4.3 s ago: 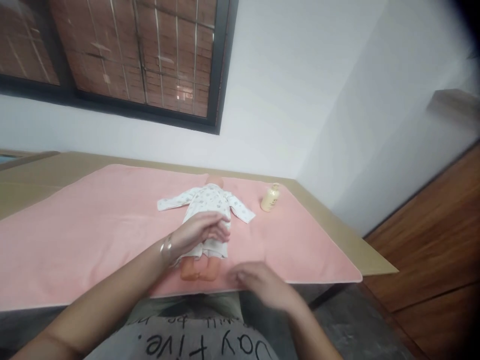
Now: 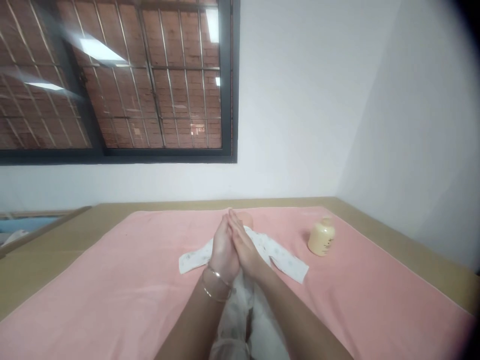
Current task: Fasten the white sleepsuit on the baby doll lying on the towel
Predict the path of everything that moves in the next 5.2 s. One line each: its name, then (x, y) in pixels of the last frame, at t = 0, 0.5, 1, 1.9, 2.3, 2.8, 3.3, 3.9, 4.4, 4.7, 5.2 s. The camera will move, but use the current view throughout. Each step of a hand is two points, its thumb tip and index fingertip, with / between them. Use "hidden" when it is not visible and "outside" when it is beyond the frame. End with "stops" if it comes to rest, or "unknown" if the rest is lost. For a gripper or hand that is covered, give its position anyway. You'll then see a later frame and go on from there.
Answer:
left hand: (228, 215)/(235, 209) (219, 226)/(216, 206) (232, 251)/(219, 217) (243, 223)/(240, 207) (256, 219)/(258, 204) (236, 261)/(234, 247) (232, 261)/(229, 244) stops
right hand: (233, 230)/(227, 213) (242, 256)/(225, 230) (255, 308)/(226, 249) (250, 225)/(231, 216) (259, 219)/(244, 207) (235, 236)/(230, 228) (232, 247)/(228, 239) (243, 238)/(244, 229) (237, 234)/(235, 229) (230, 248)/(226, 239) (231, 254)/(228, 241)

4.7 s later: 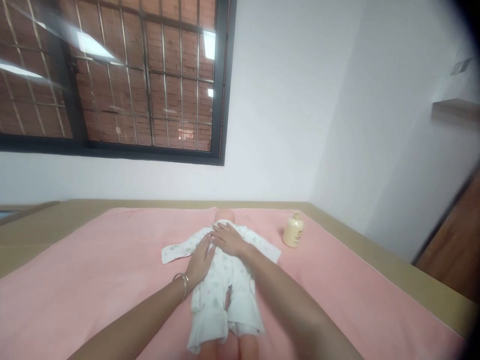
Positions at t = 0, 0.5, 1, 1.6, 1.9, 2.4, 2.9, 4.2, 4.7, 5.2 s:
left hand: (213, 248)/(214, 234) (213, 248)/(212, 235) (213, 250)/(213, 236) (213, 250)/(213, 235) (215, 250)/(214, 237) (212, 242)/(214, 231) (222, 222)/(219, 226) (225, 221)/(223, 227) stops
right hand: (213, 238)/(210, 231) (215, 243)/(212, 233) (214, 240)/(219, 228) (214, 249)/(211, 238) (219, 234)/(227, 223) (221, 230)/(224, 225) (229, 219)/(232, 225) stops

